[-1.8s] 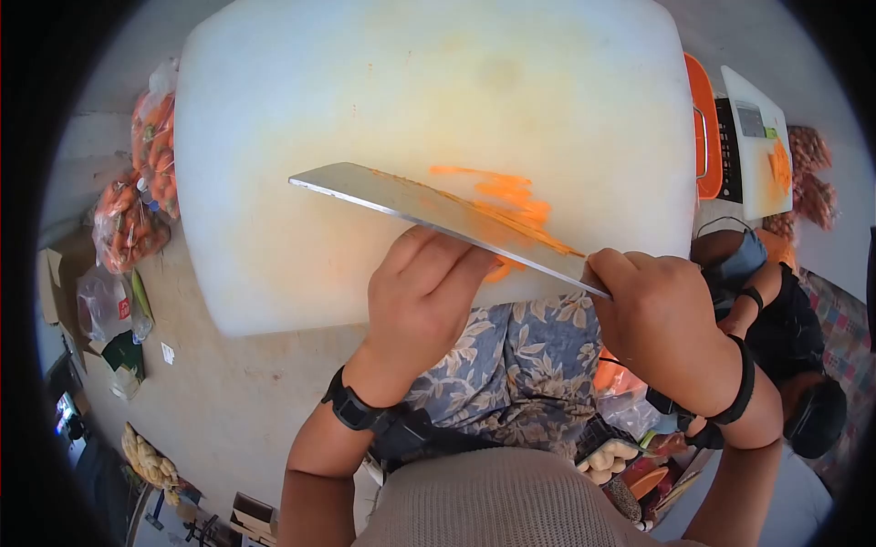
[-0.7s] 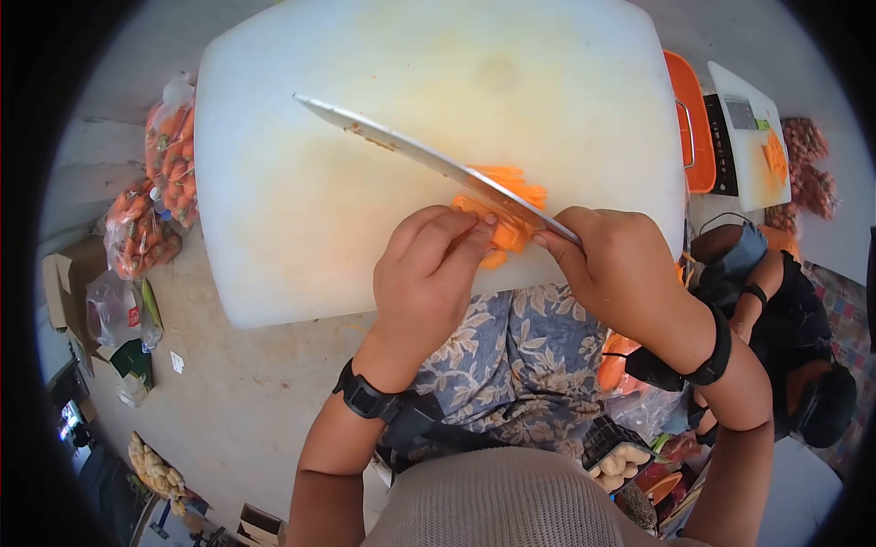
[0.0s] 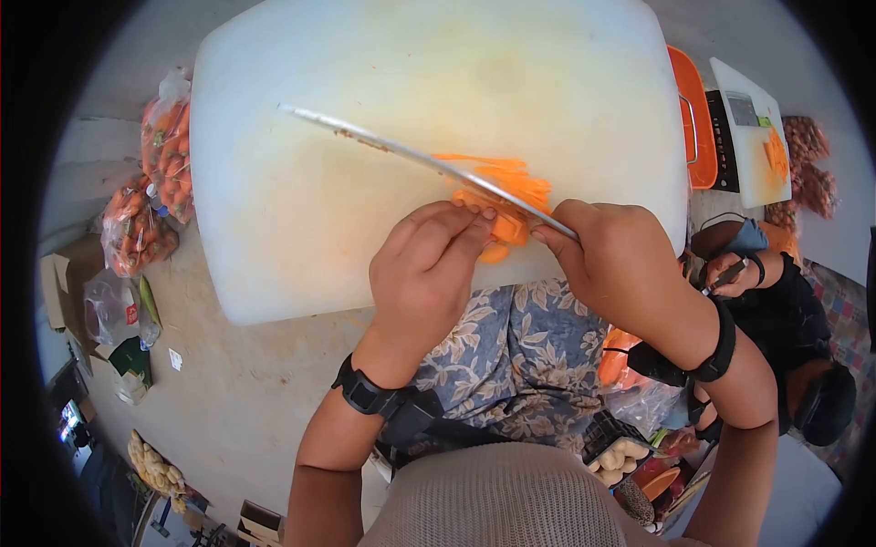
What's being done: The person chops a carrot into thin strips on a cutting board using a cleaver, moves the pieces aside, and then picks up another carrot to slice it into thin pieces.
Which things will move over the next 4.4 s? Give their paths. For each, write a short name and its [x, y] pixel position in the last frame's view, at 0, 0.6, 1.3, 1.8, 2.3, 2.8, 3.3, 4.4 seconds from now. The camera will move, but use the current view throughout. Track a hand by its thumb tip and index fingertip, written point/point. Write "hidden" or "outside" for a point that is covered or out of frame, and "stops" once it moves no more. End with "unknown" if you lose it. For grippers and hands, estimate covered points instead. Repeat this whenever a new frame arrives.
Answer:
steel cleaver with wooden handle: [422, 157] [425, 199] [444, 174] [423, 190] [425, 159] [437, 190] [429, 144] [409, 149]
right hand: [560, 243]/[574, 245] [576, 270]/[581, 266] [576, 276]/[608, 282] [580, 272]/[580, 266] [558, 265]/[591, 271] [571, 274]/[595, 274] [543, 246]/[574, 252] [520, 231]/[548, 239]

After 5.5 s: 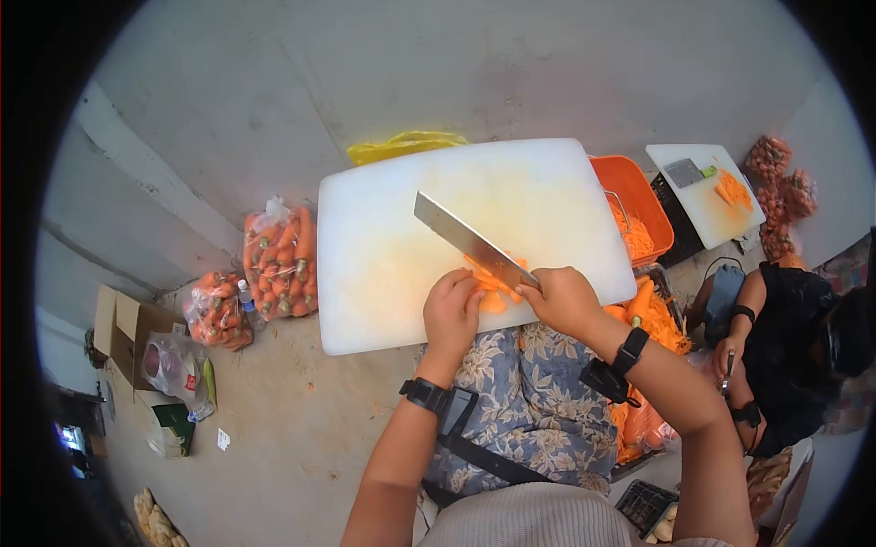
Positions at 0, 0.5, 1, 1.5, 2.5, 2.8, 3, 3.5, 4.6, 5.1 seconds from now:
steel cleaver with wooden handle: [468, 241] [461, 270] [456, 250] [465, 258] [483, 249] [494, 232] [475, 261] [483, 242] [532, 224] [511, 235]
pile of cut carrot strips: [493, 284] [498, 274] [500, 278] [500, 278] [508, 276] [512, 271] [512, 271] [514, 272] [520, 247] [530, 237]
left hand: [479, 292]/[475, 282] [478, 304]/[469, 290] [461, 313]/[454, 302] [459, 308]/[457, 297] [489, 300]/[483, 283] [476, 314]/[463, 295] [476, 312]/[462, 293] [493, 300]/[478, 281] [461, 299]/[466, 277] [474, 298]/[471, 290]
right hand: [522, 289]/[535, 291] [520, 315]/[537, 315] [520, 304]/[536, 307] [527, 318]/[539, 317] [531, 303]/[544, 304] [545, 298]/[558, 302] [528, 309]/[533, 307] [535, 303]/[551, 307] [578, 287]/[591, 295] [554, 295]/[568, 302]

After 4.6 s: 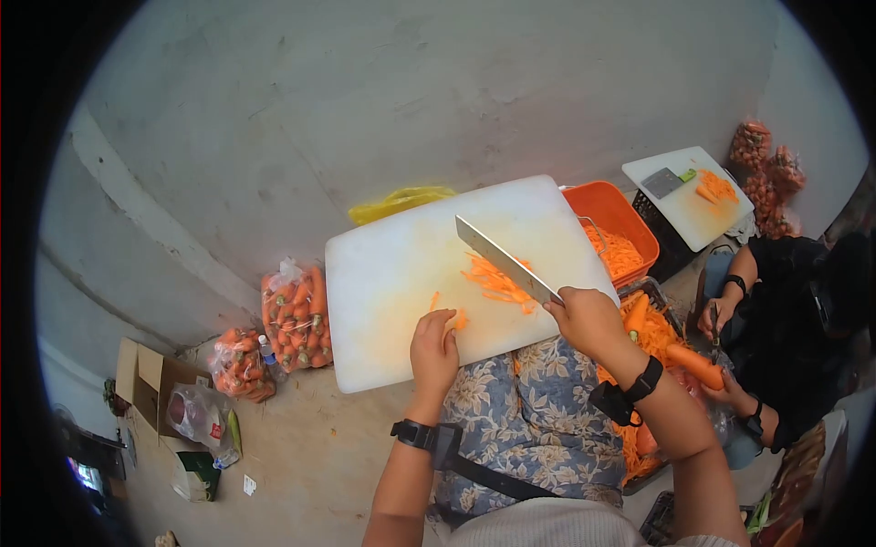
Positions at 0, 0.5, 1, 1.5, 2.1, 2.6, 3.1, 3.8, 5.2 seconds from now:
steel cleaver with wooden handle: [501, 258] [484, 271] [438, 314] [509, 261] [572, 223] [430, 325] [596, 221] [532, 288] [666, 338]
left hand: [450, 331]/[451, 312] [465, 331]/[461, 324] [373, 340]/[363, 331] [381, 342]/[379, 334] [381, 343]/[379, 333] [367, 350]/[360, 333] [375, 347]/[372, 336] [530, 329]/[515, 314] [629, 198]/[615, 186]
right hand: [549, 307]/[565, 313] [529, 317]/[545, 323] [482, 346]/[495, 347] [533, 288]/[547, 299] [587, 259]/[592, 270] [455, 350]/[468, 355] [606, 250]/[613, 257] [561, 341]/[559, 347] [669, 398]/[664, 399]

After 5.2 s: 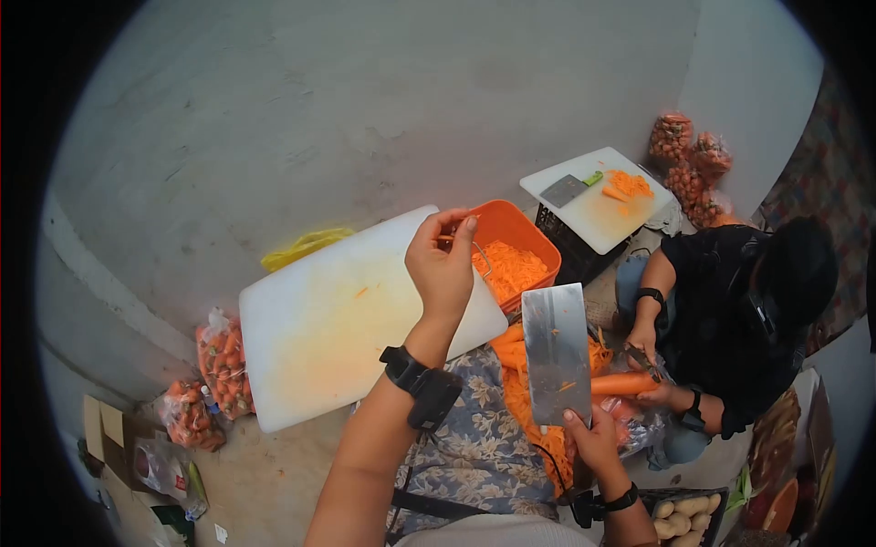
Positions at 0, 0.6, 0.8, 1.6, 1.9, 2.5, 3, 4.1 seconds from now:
steel cleaver with wooden handle: [556, 353] [461, 337] [399, 348] [368, 342] [361, 345] [362, 353] [437, 349] [498, 342]
left hand: [479, 224]/[466, 213] [348, 318]/[341, 291] [286, 356]/[266, 331] [330, 366]/[321, 360] [332, 365]/[323, 358] [332, 367]/[325, 358] [477, 411]/[477, 374] [399, 300]/[396, 284]
right hand: [567, 413]/[564, 414] [514, 412]/[520, 409] [449, 373]/[451, 362] [408, 348]/[419, 337] [515, 333]/[518, 333] [421, 386]/[421, 365] [475, 416]/[487, 406] [527, 414]/[541, 398]

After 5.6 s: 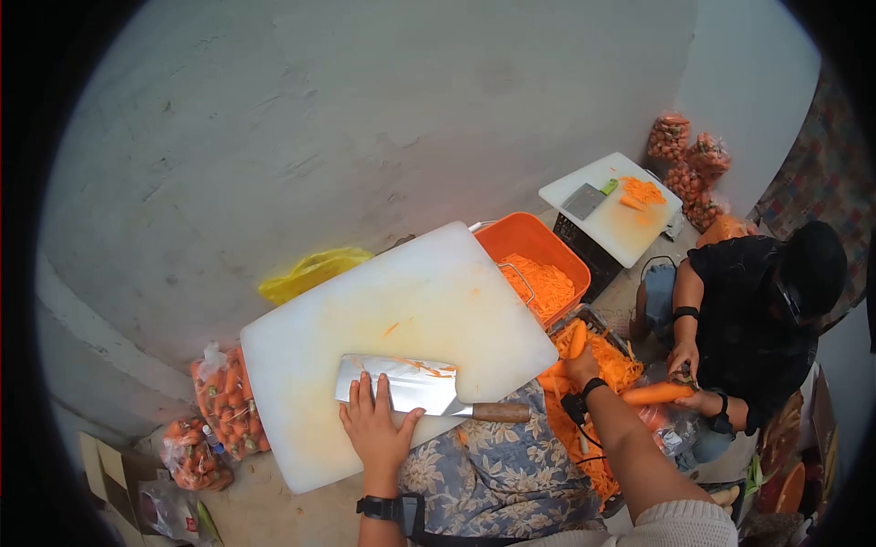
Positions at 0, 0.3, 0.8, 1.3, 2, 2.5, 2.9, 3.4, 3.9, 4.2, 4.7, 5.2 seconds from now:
steel cleaver with wooden handle: [400, 384] [399, 385] [394, 388] [394, 388] [396, 380] [432, 351] [395, 383] [400, 401] [406, 397] [400, 394] [390, 395] [409, 394]
whole peeled carrot with green stem: [576, 345] [576, 348] [565, 349] [377, 435] [367, 433] [385, 415] [383, 417] [389, 423] [383, 427] [379, 425] [384, 428] [388, 424]
left hand: [422, 411]/[381, 378] [420, 409]/[381, 378] [419, 419]/[386, 396] [396, 446]/[377, 420] [380, 444]/[364, 418] [417, 426]/[411, 402] [417, 417]/[419, 404] [429, 431]/[425, 416] [430, 439]/[427, 424] [430, 435]/[426, 420] [432, 443]/[426, 422] [430, 444]/[415, 420]
right hand: [565, 360]/[584, 345] [568, 361]/[581, 356] [563, 394]/[578, 350] [456, 465]/[451, 425] [490, 407]/[464, 373] [505, 382]/[497, 366] [497, 398]/[472, 378] [523, 409]/[481, 386] [527, 403]/[491, 384] [518, 399]/[484, 382] [502, 404]/[467, 384] [528, 405]/[494, 386]

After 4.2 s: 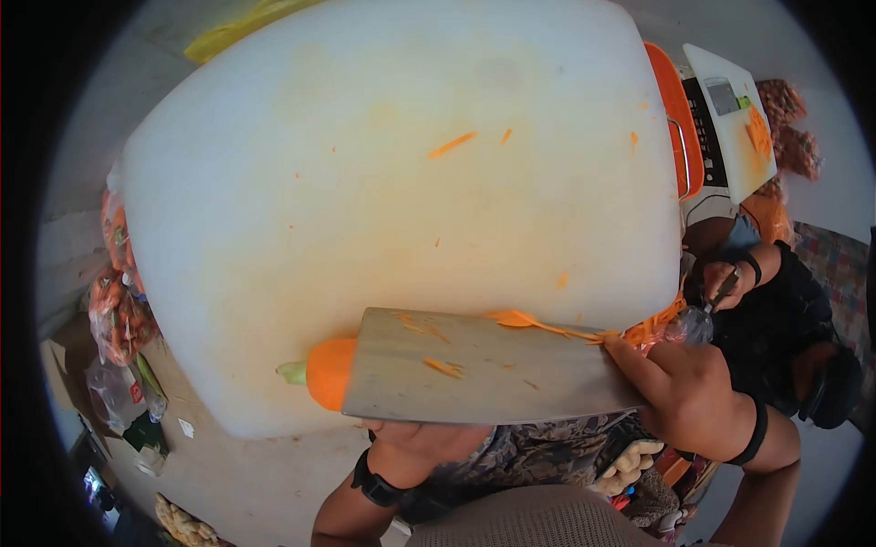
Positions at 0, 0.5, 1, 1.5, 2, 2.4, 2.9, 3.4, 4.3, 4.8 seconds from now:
steel cleaver with wooden handle: [479, 369] [464, 386] [512, 388] [477, 368] [454, 353] [494, 403] [483, 390] [405, 353] [492, 392] [462, 374]
whole peeled carrot with green stem: [383, 361] [389, 358] [401, 357] [387, 362] [378, 374] [390, 351] [390, 354] [360, 386] [390, 353] [388, 352]
left hand: [483, 396]/[486, 371] [477, 398]/[475, 360] [472, 398]/[458, 360] [479, 392]/[479, 366] [468, 381]/[482, 365] [454, 397]/[450, 376] [488, 389]/[472, 358] [479, 387]/[490, 368] [476, 396]/[466, 361] [493, 405]/[482, 363]
right hand: [647, 387]/[616, 341] [628, 391]/[595, 341] [657, 406]/[633, 359] [642, 387]/[610, 341] [617, 378]/[585, 331] [651, 413]/[625, 367] [645, 401]/[618, 355] [590, 372]/[555, 321] [647, 405]/[623, 359] [640, 405]/[599, 342]

